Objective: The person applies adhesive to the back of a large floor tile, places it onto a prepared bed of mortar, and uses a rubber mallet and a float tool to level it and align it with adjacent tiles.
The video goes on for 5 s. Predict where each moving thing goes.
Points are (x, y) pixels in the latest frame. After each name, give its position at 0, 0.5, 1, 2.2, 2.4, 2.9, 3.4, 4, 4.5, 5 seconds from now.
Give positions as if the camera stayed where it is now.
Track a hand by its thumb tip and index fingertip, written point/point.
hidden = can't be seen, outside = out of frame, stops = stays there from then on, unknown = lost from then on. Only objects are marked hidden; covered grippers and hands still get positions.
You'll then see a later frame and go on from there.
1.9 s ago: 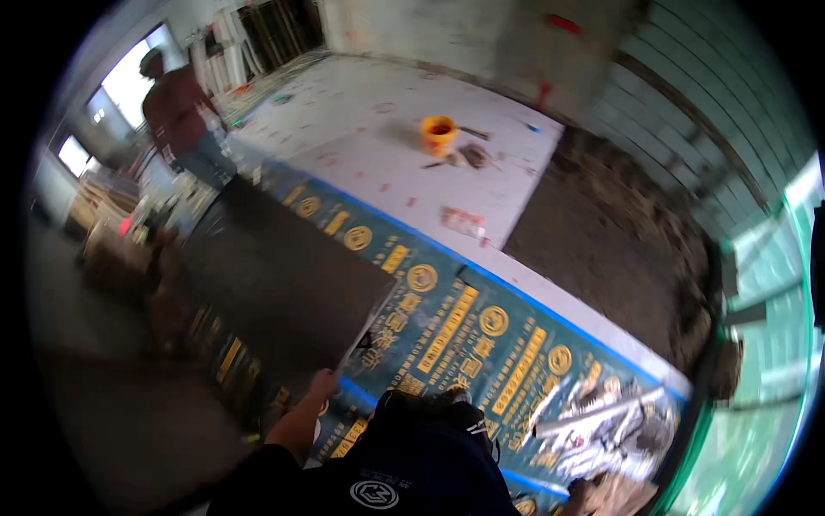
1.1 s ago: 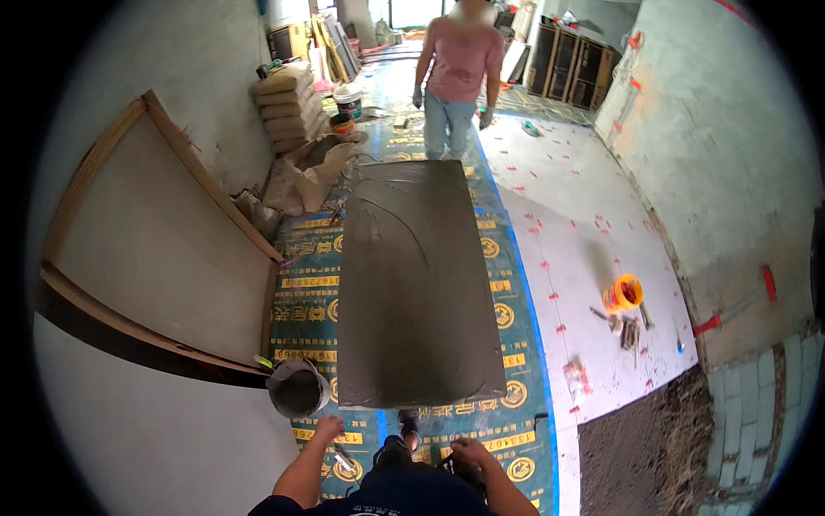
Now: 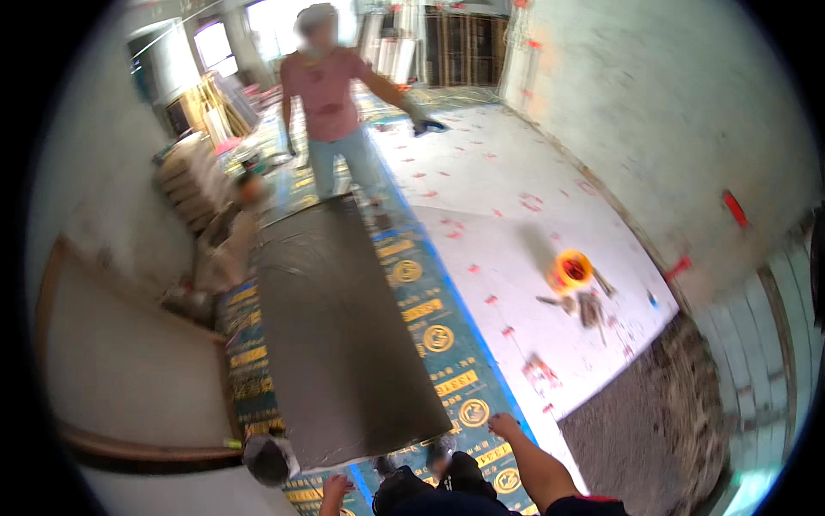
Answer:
large floor tile: (338, 325) (338, 325) (338, 325) (338, 325) (338, 325) (345, 345) (352, 348) (389, 330) (401, 334) (408, 316)
left hand: (344, 475)/(347, 477) (340, 473)/(341, 473) (336, 471)/(334, 470) (309, 490)/(310, 494) (297, 480)/(295, 483) (293, 461)/(302, 470) (291, 459)/(302, 465) (342, 456)/(351, 465) (360, 451)/(368, 461) (367, 460)/(382, 467)
right hand: (487, 423)/(489, 426) (483, 448)/(483, 448) (483, 443)/(483, 445) (460, 449)/(468, 449) (463, 442)/(469, 453) (477, 413)/(476, 424) (480, 417)/(481, 429) (527, 398)/(526, 412) (541, 386)/(541, 398) (568, 390)/(575, 394)

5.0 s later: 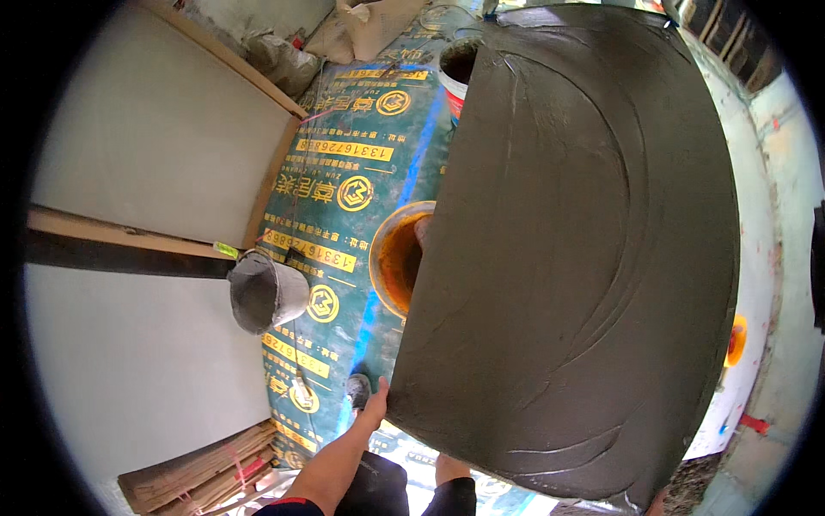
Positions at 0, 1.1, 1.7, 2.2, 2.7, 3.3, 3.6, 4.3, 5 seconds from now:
large floor tile: (586, 239) (553, 169) (482, 257) (414, 171) (340, 219) (310, 222) (290, 261) (267, 171) (279, 151)
left hand: (378, 379)/(390, 391) (336, 393)/(339, 393) (330, 505)/(333, 497) (342, 509)/(330, 490) (324, 508)/(320, 498) (335, 505)/(322, 487) (325, 509)/(318, 493) (285, 513)/(278, 496) (220, 451)/(227, 442)

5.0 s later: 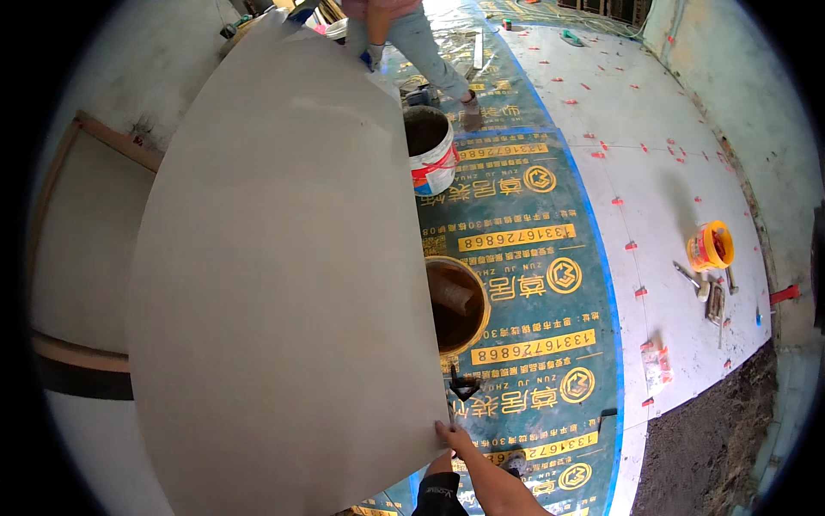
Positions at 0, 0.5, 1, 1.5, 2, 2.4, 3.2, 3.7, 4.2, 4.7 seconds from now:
large floor tile: (290, 258) (328, 283) (442, 350) outside outside outside hidden outside outside outside
left hand: outside/(322, 510) (290, 476)/(297, 472) (319, 473)/(337, 470) outside outside outside outside outside outside outside
right hand: (436, 425)/(447, 425) (445, 439)/(466, 442) (503, 500)/(522, 498) outside outside outside unknown

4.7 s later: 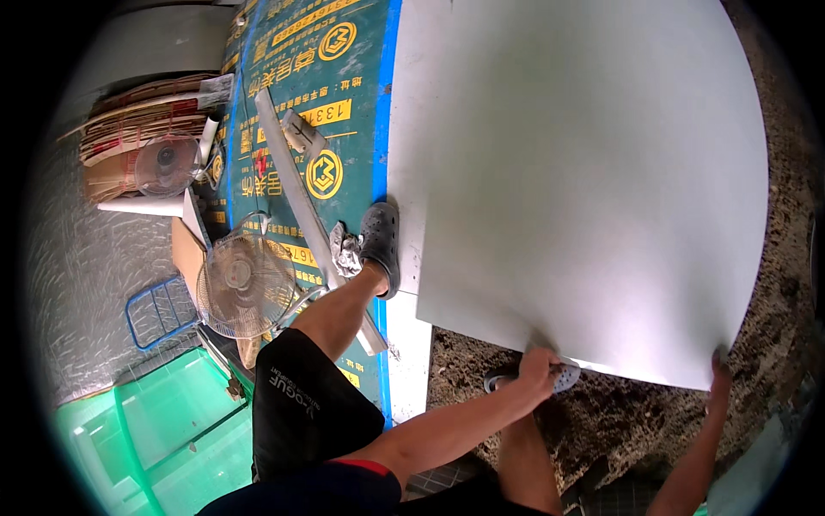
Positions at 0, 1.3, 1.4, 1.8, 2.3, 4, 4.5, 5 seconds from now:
large floor tile: (586, 161) (592, 139) (592, 140) (596, 145) (596, 144) (590, 68) (596, 67) (595, 82)
left hand: (555, 355)/(551, 353) (553, 332)/(551, 338) (554, 337)/(549, 342) (553, 340)/(547, 337) (552, 327)/(553, 328) (547, 307)/(556, 311) (542, 308)/(548, 311) (530, 336)/(531, 338)
right hand: (718, 352)/(717, 358) (715, 345)/(718, 350) (714, 343)/(718, 348) (710, 339)/(716, 342) (707, 337)/(712, 342) (687, 323)/(693, 334) (685, 322)/(692, 334) (654, 328)/(671, 334)

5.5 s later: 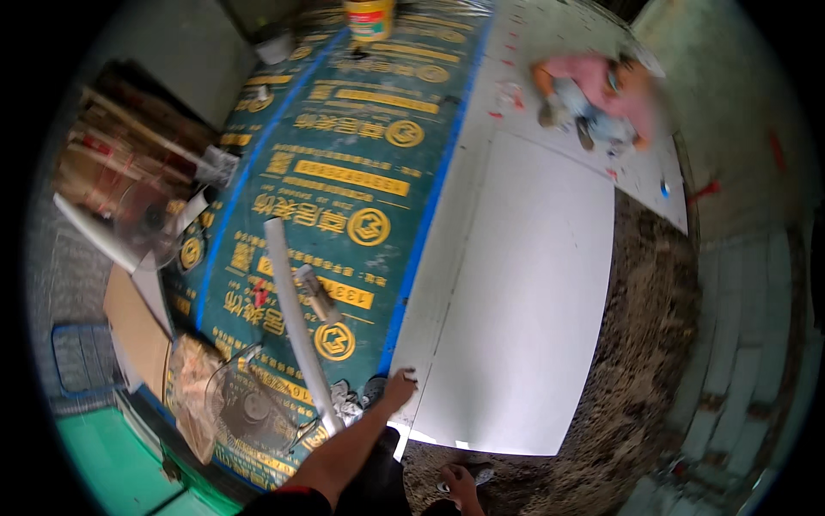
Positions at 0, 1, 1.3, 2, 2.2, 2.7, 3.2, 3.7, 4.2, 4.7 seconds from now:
crumpled white rag: (346, 400) (346, 400) (346, 400) (346, 400) (346, 400) (346, 400) (348, 406) (343, 390) (339, 462) outside
left hand: (411, 385)/(412, 372) (225, 364)/(230, 358) (200, 250)/(201, 244) (350, 126)/(367, 126) (377, 124)/(402, 126) (394, 144)/(419, 145) (336, 248)/(367, 235) (342, 311)/(367, 293) (405, 432)/(447, 415) outside
right hand: (445, 468)/(449, 469) (513, 382)/(514, 389) (530, 215)/(526, 226) (372, 494)/(360, 494) (286, 414)/(284, 410) (266, 358)/(259, 357) (343, 393)/(338, 406) (335, 379)/(329, 383) (328, 459)/(319, 449) outside

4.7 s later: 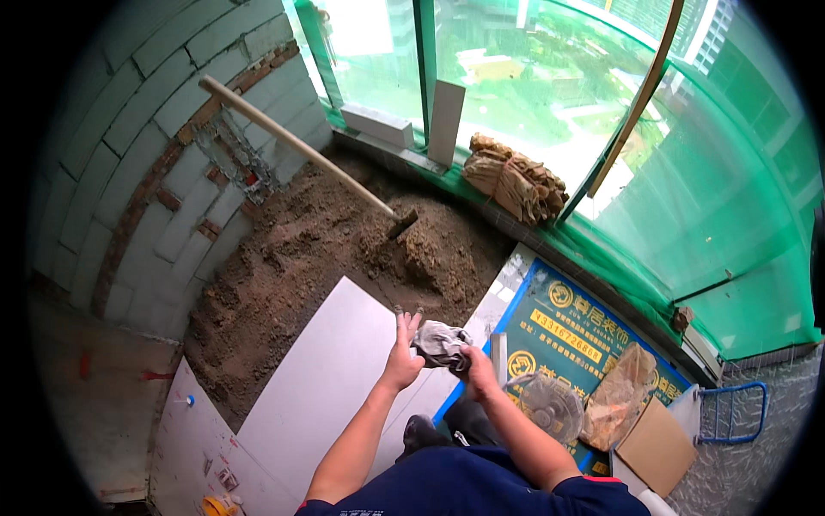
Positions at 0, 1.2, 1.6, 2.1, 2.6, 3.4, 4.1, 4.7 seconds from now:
crumpled white rag: (442, 346) (462, 223) (498, 213) (508, 220) (511, 259) outside outside (340, 485)
left hand: (418, 359)/(399, 311) (443, 267)/(462, 233) (458, 257)/(453, 226) (452, 297)/(449, 294) (427, 478)/(428, 479) outside outside outside
right hand: (465, 346)/(459, 348) (464, 209)/(459, 216) (496, 197)/(493, 204) (502, 224)/(510, 217) (500, 256)/(500, 246) outside outside (338, 494)/(334, 476)

